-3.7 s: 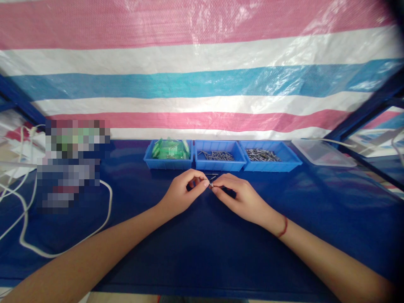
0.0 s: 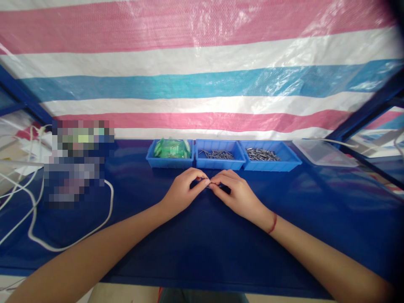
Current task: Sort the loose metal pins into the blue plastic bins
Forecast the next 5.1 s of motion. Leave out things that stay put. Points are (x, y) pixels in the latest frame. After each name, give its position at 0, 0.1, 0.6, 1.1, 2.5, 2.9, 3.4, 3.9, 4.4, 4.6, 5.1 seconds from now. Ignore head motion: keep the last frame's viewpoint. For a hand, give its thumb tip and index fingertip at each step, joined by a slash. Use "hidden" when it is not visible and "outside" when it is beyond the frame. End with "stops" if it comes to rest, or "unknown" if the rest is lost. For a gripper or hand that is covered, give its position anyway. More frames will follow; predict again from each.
right hand: (212, 185)/(210, 189) (212, 187)/(209, 189) (213, 187)/(211, 189) (217, 184)/(218, 186) (238, 165)/(236, 161) (238, 167)/(237, 162) (240, 164)/(241, 153) (213, 192)/(210, 195) (210, 193)/(207, 196) (210, 192)/(208, 197) (215, 188)/(212, 189)

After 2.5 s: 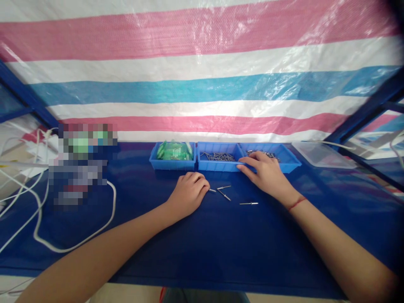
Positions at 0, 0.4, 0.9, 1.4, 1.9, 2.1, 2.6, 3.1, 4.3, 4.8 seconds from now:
metal pin: (212, 190) (211, 191) (212, 185) (213, 186) (214, 188) (214, 188) (215, 185) (250, 150) hidden hidden
metal pin: (225, 195) (225, 195) (225, 195) (225, 195) (225, 195) (225, 195) (225, 195) (225, 195) (212, 185) (213, 185)
left hand: (208, 187)/(209, 191) (208, 187)/(208, 190) (207, 184)/(208, 189) (211, 188)/(214, 181) (213, 188)/(212, 188) (213, 189)/(213, 189) (213, 187)/(214, 187) (214, 192)/(217, 184) (211, 185)/(214, 183) (212, 182)/(212, 185)
right hand: (240, 167)/(238, 163) (240, 169)/(239, 164) (242, 166)/(243, 155) (216, 193)/(213, 196) (214, 194)/(210, 197) (213, 193)/(211, 197) (218, 189)/(215, 190) (255, 154)/(252, 155) (216, 188)/(213, 191) (216, 191)/(214, 196)

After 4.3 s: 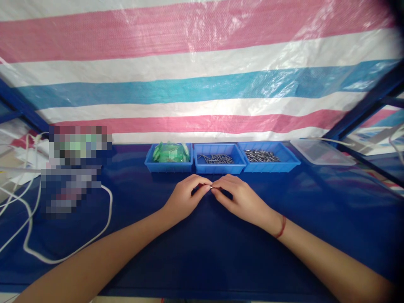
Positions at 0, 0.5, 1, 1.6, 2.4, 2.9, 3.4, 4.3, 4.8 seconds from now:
metal pin: (211, 187) (211, 187) (211, 187) (240, 156) hidden hidden hidden hidden hidden
metal pin: (222, 190) (222, 190) (222, 190) (222, 190) (222, 190) (213, 190) (212, 190) (212, 188) (217, 174)
left hand: (209, 188)/(212, 186) (210, 185)/(210, 188) (210, 187)/(211, 187) (219, 201)/(220, 192) (212, 196)/(216, 190) (209, 195)/(214, 194) (206, 187)/(211, 185) (213, 193)/(211, 194) (211, 189)/(210, 185)
right hand: (215, 191)/(212, 194) (214, 194)/(212, 199) (217, 191)/(218, 197) (248, 162)/(246, 163) (220, 191)/(216, 191) (216, 190)/(214, 190) (215, 191)/(213, 193) (216, 188)/(214, 189) (225, 177)/(222, 179)

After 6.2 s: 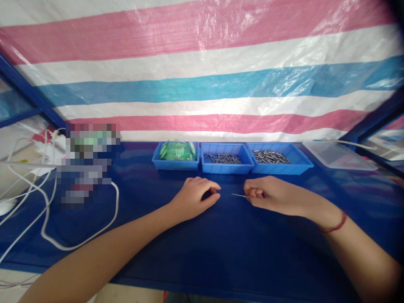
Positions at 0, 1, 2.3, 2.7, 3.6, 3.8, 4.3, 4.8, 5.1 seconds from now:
metal pin: (241, 195) (220, 190) hidden hidden hidden hidden hidden hidden hidden
left hand: (219, 196)/(220, 192) (217, 190)/(219, 192) (218, 196)/(221, 197) (218, 198)/(221, 198) (220, 203)/(222, 205) (219, 200)/(223, 201) (195, 168)/(194, 156) (194, 166)/(193, 163) (194, 168)/(194, 161)
right hand: (252, 201)/(253, 205) (219, 197)/(217, 199) unknown

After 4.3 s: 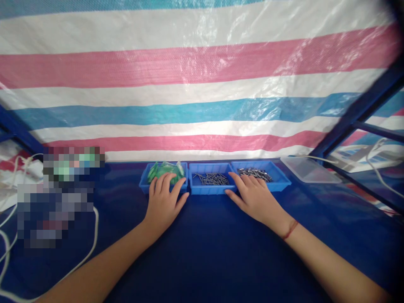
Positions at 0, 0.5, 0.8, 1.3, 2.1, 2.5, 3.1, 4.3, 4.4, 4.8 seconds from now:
blue plastic bin: (164, 178) (164, 178) (164, 178) (164, 179) (174, 221) (198, 230) (224, 219) (250, 211) (253, 209) (291, 200)
pile of small green plastic bags: (165, 172) (165, 172) (165, 172) (164, 174) (173, 220) (195, 231) (203, 225) (222, 240) (225, 241) (231, 257)
left hand: (186, 193)/(184, 180) (184, 190)/(183, 187) (184, 194)/(184, 186) (177, 198)/(178, 188) (172, 248)/(174, 209) (188, 248)/(186, 208) (207, 228)/(192, 190) (231, 257)/(228, 221) (233, 262)/(232, 226) (229, 256)/(228, 232)
right hand: (229, 191)/(230, 174) (225, 194)/(223, 182) (226, 198)/(223, 181) (208, 233)/(206, 228) (196, 271)/(199, 203) (214, 261)/(220, 204) (220, 234)/(232, 192) (239, 221)/(252, 175) (240, 220)/(253, 175) (268, 214)/(298, 170)

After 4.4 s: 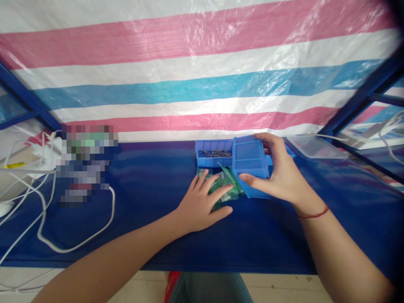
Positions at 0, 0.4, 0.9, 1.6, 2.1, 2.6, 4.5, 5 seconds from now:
blue plastic bin: (252, 167) (285, 151) (297, 157) (161, 157) (173, 152) stops
pile of small green plastic bags: (225, 187) (229, 195) (229, 195) (229, 195) (229, 193) (231, 191) (209, 195) (209, 195)
blue plastic bin of dark nails: (215, 154) (215, 154) (215, 154) (215, 154) (215, 154) (215, 154) (234, 169) (249, 183)
left hand: (232, 212)/(232, 187) (229, 208)/(229, 192) (244, 211)/(242, 182) (153, 167)/(157, 162) (165, 160)/(169, 156) (217, 204)/(218, 179) (218, 202)/(185, 152) (226, 217)/(194, 159)
right hand: (240, 177)/(254, 137) (265, 167)/(294, 123) (329, 186)/(348, 125) (234, 198)/(226, 173) (234, 197)/(225, 178) (246, 188)/(232, 175) unknown

